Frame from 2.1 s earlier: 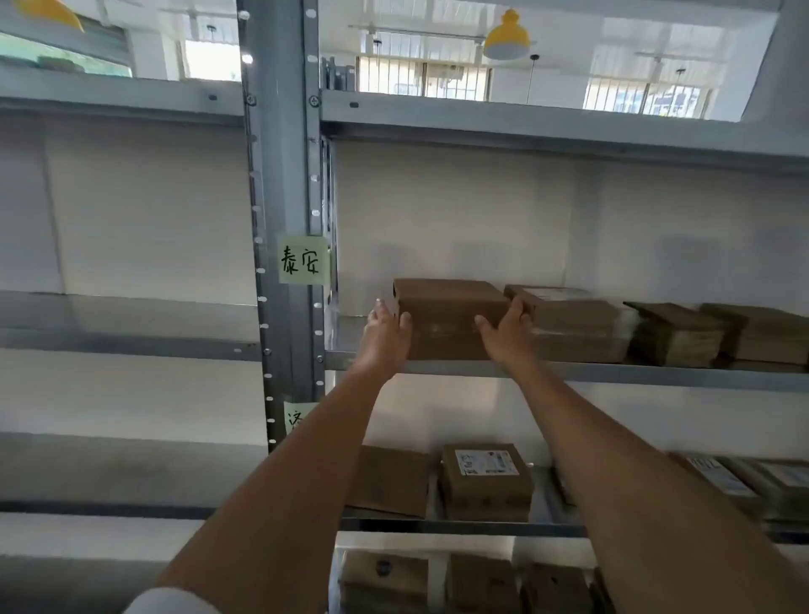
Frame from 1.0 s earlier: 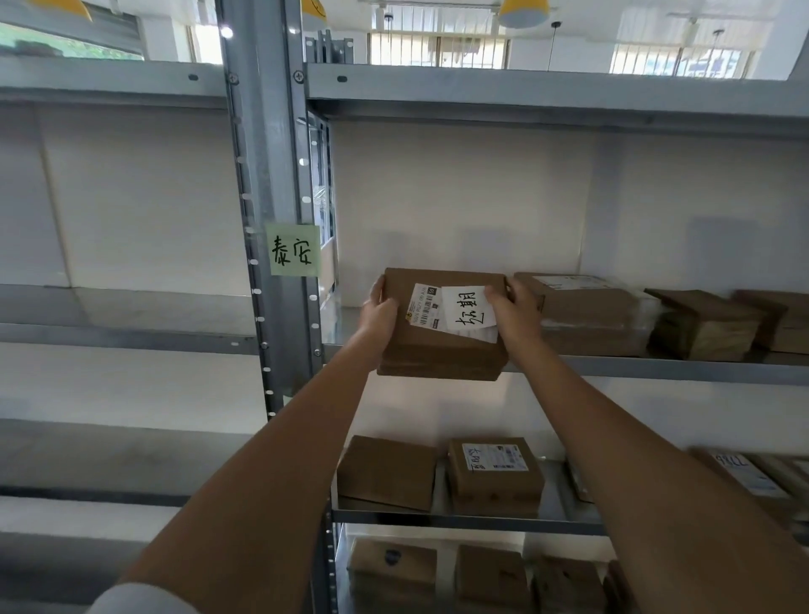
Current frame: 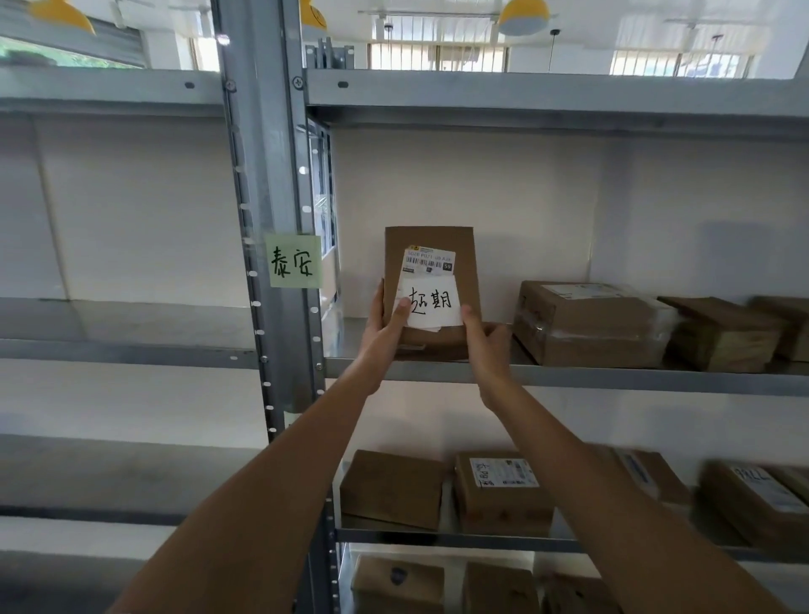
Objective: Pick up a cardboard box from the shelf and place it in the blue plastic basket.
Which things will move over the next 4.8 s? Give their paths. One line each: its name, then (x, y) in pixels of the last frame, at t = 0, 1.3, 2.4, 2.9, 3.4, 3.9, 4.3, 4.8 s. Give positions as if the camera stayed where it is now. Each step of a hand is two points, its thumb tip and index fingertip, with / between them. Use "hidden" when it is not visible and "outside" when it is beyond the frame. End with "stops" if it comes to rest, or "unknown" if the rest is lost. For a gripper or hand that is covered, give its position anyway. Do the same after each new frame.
flat cardboard box with handwritten white note: (431, 291) (559, 295) outside outside outside outside outside hidden
left hand: (410, 298)/(384, 281) (534, 312)/(523, 286) outside outside outside outside outside outside
right hand: (465, 308)/(474, 328) (617, 346)/(615, 338) outside outside outside outside outside unknown

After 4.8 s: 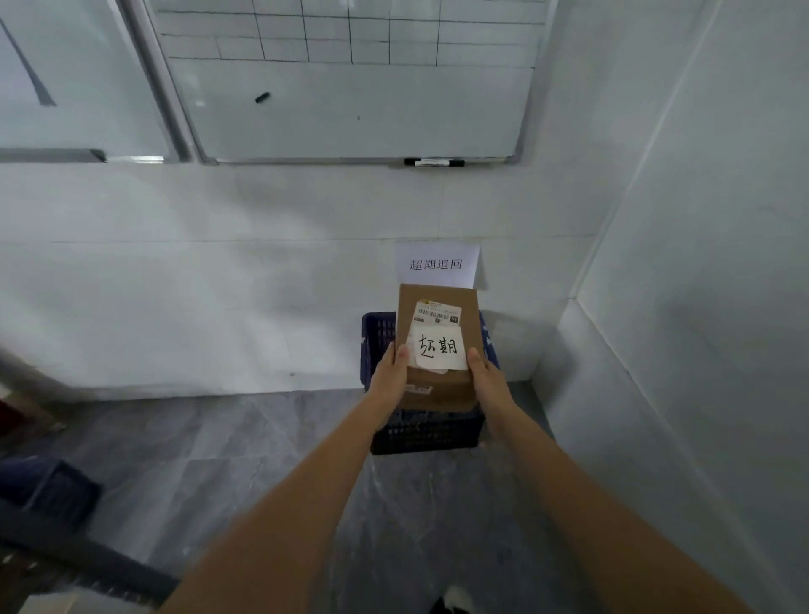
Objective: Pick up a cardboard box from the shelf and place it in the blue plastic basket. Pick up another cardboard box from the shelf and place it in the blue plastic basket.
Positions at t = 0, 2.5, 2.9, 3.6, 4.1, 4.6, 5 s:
flat cardboard box with handwritten white note: (437, 346) hidden (388, 342) (359, 297) hidden hidden hidden

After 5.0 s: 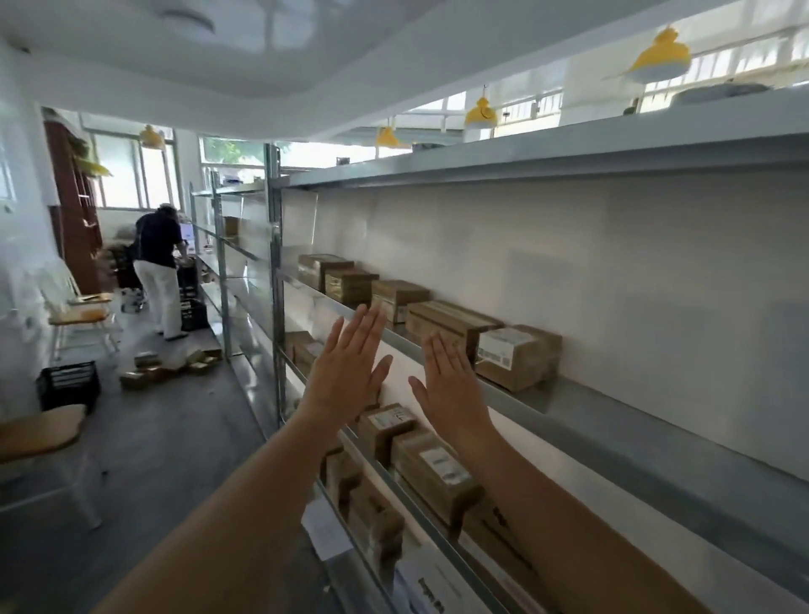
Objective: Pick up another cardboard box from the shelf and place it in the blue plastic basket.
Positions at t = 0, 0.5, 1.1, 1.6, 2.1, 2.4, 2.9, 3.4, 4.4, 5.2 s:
large cardboard box with clear tape and shipping label: (324, 270) (324, 270) (324, 270) (324, 270) (324, 270) (319, 269) (310, 259) (289, 255) (318, 255) (371, 336)
left hand: (388, 353)/(378, 311) (337, 306)/(325, 275) (287, 279)/(278, 256) (277, 260)/(267, 247) (300, 243)/(300, 251) (309, 252)/(313, 259) (294, 264)/(299, 257) (273, 258)/(274, 258) (299, 258)/(321, 258) (363, 321)/(382, 320)
right hand: (409, 374)/(428, 331) (349, 311)/(363, 283) (300, 284)/(310, 262) (294, 256)/(314, 248) (324, 254)/(341, 249) (331, 260)/(345, 267) (314, 263)/(330, 261) (295, 267)/(308, 253) (294, 244)/(328, 256) (321, 331)/(358, 339)

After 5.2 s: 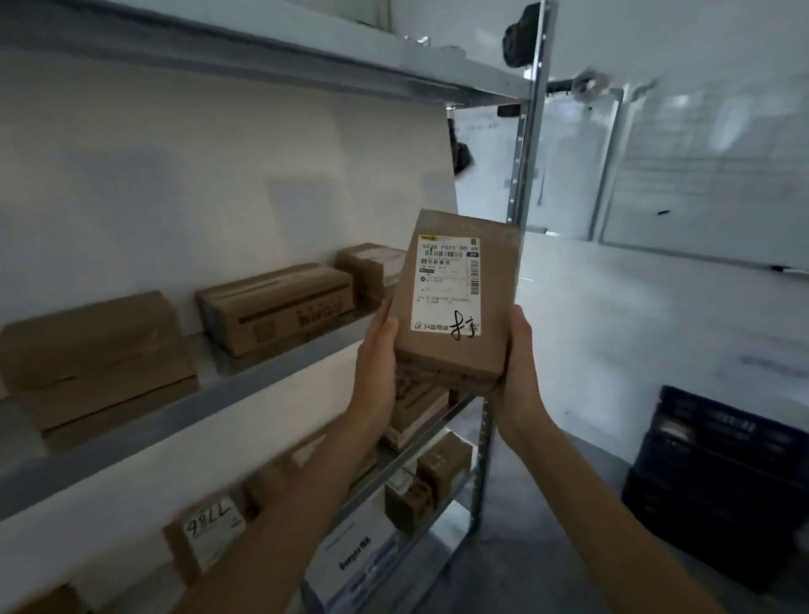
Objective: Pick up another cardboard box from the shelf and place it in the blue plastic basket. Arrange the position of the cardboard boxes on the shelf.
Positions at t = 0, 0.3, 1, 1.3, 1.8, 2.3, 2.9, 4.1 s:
large cardboard box with clear tape and shipping label: (455, 300) (520, 313) (663, 343) (699, 350) (719, 348) (754, 358) (730, 342) (578, 348)
left hand: (392, 316)/(398, 296) (470, 314)/(489, 306) (626, 326)/(638, 328) (666, 333)/(675, 335) (693, 332)/(697, 331) (729, 345)/(724, 344) (712, 334)/(706, 334) (573, 346)/(569, 349)
right hand: (511, 308)/(477, 302) (561, 321)/(552, 318) (699, 347)/(680, 351) (737, 351)/(725, 358) (750, 348)/(747, 354) (783, 357)/(780, 362) (756, 339)/(751, 344) (598, 338)/(587, 342)

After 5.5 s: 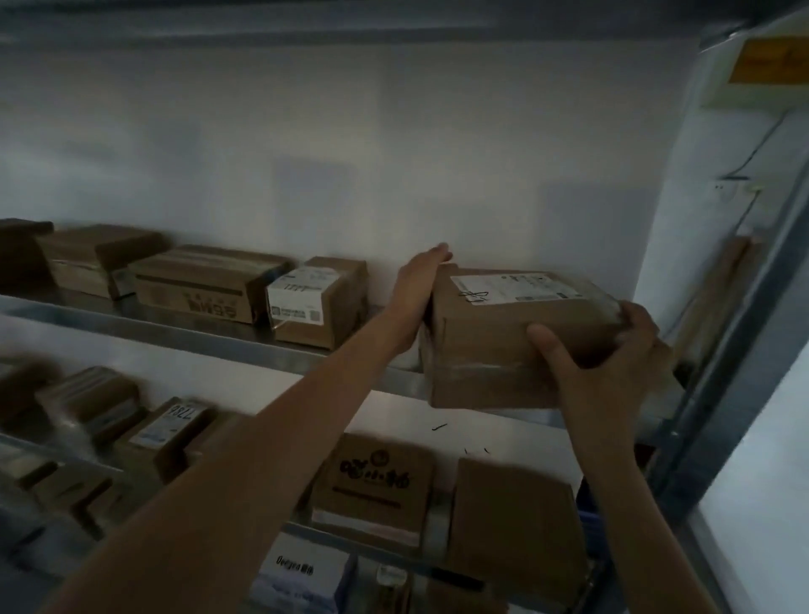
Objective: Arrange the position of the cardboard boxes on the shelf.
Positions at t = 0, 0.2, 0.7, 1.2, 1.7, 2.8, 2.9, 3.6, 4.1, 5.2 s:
large cardboard box with clear tape and shipping label: (525, 337) (528, 327) (562, 318) stops
long printed cardboard box with blue tape: (209, 282) (209, 282) (209, 282) (209, 282) (209, 282) (225, 284) (227, 284) (212, 268) (222, 279) (259, 295)
small narrow cardboard box with white label: (317, 300) (317, 300) (317, 300) (336, 302) (349, 292) (367, 305) stops
left hand: (447, 248)/(458, 261) (455, 257)/(454, 269) (351, 223)/(369, 208) (283, 276)/(307, 275) (278, 266)/(305, 265) (137, 258)/(150, 257) (141, 263)/(154, 258) (113, 256)/(125, 241) (111, 253)/(140, 255) (50, 239)/(75, 243)
right hand: (529, 327)/(624, 296) (521, 317)/(619, 299) (501, 277)/(576, 258) (326, 280)/(323, 278) (342, 265)/(324, 265) (237, 284)/(271, 276) (237, 279)/(267, 274) (215, 261)/(221, 241) (217, 269)/(238, 263) (92, 275)/(120, 263)

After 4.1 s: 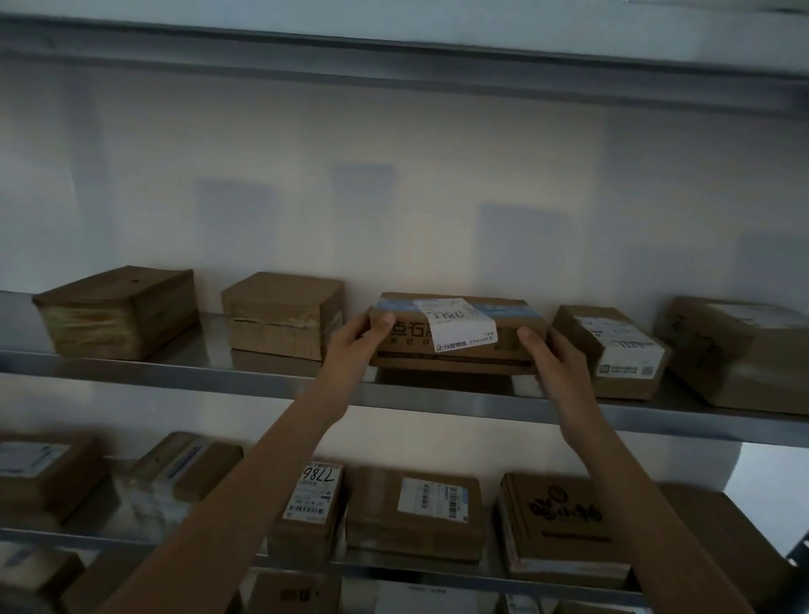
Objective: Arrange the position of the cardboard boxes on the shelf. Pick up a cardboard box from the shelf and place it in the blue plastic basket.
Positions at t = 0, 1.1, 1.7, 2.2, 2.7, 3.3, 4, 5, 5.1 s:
small cardboard box with yellowish tape and handwritten note: (120, 311) (120, 311) (120, 311) (120, 311) (120, 311) (147, 312) (180, 287) (155, 295) (156, 295)
plain cardboard box with label and handwritten number: (283, 315) (287, 313) (280, 306) (277, 282) (296, 320) (312, 321) stops
long printed cardboard box with blue tape: (455, 332) (472, 344) stops
left hand: (388, 315)/(398, 313) (243, 295)/(243, 296) (208, 295)/(227, 290) (206, 284)/(241, 291) (222, 294)/(250, 302) (45, 283)/(60, 262) (10, 269)/(44, 262) outside/(10, 263) outside/(8, 261)
right hand: (523, 328)/(517, 318) (301, 335)/(326, 318) (300, 328)/(308, 302) (240, 310)/(293, 262) (284, 326)/(314, 315) (153, 338)/(183, 296) (94, 277)/(143, 276) (57, 281)/(107, 261) (64, 282)/(106, 263)

